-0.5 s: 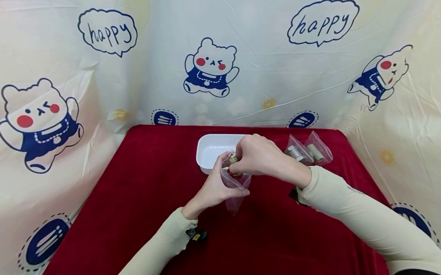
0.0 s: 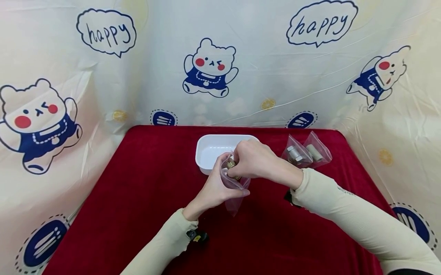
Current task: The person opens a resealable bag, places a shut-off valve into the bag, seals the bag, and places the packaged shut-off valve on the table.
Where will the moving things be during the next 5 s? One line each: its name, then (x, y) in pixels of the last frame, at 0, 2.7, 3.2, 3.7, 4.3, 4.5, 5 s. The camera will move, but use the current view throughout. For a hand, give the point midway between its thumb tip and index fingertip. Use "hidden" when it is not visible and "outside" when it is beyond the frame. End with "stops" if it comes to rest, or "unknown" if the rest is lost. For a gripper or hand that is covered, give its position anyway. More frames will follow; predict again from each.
clear resealable plastic bag: (236, 188) (231, 201) (230, 201) (229, 198) (228, 190) stops
brass shut-off valve: (232, 166) hidden hidden hidden (228, 184) stops
left hand: (233, 171) (233, 172) (232, 173) (231, 171) (217, 161) (219, 163) (217, 165)

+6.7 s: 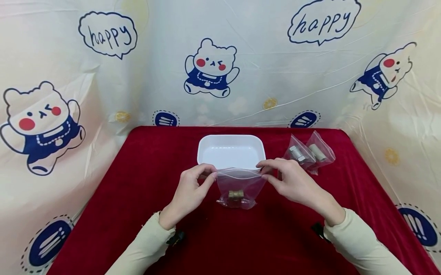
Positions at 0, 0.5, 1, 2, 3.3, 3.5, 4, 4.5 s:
right hand: (255, 173) (227, 177) (216, 177) (218, 177) (229, 177) (230, 177) (234, 177) (239, 176)

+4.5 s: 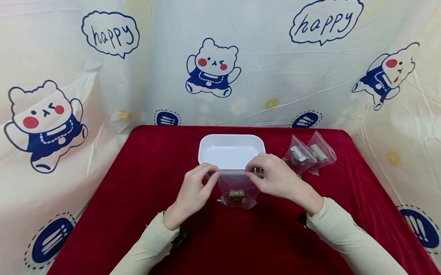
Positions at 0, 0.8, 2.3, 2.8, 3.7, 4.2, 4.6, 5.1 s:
clear resealable plastic bag: (238, 189) (238, 189) (237, 188) (237, 187) (237, 188) (237, 189) (243, 188) (253, 185)
brass shut-off valve: (236, 195) (236, 195) (236, 194) (236, 194) (236, 194) (236, 195) (240, 193) (249, 191)
right hand: (240, 175) (247, 176) (243, 175) (235, 173) (234, 176) (234, 177) (239, 175) (250, 173)

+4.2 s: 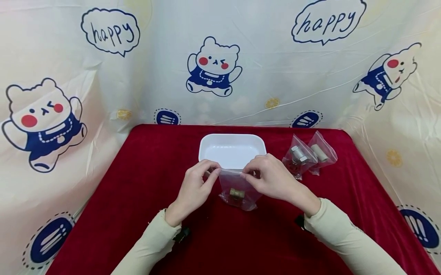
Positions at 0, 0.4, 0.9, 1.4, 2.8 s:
clear resealable plastic bag: (238, 189) (245, 188) (255, 185) (266, 180) (285, 164)
brass shut-off valve: (237, 196) (241, 193) (250, 191) (261, 186) (279, 170)
right hand: (235, 177) (240, 175) (252, 173) (264, 169) (284, 150)

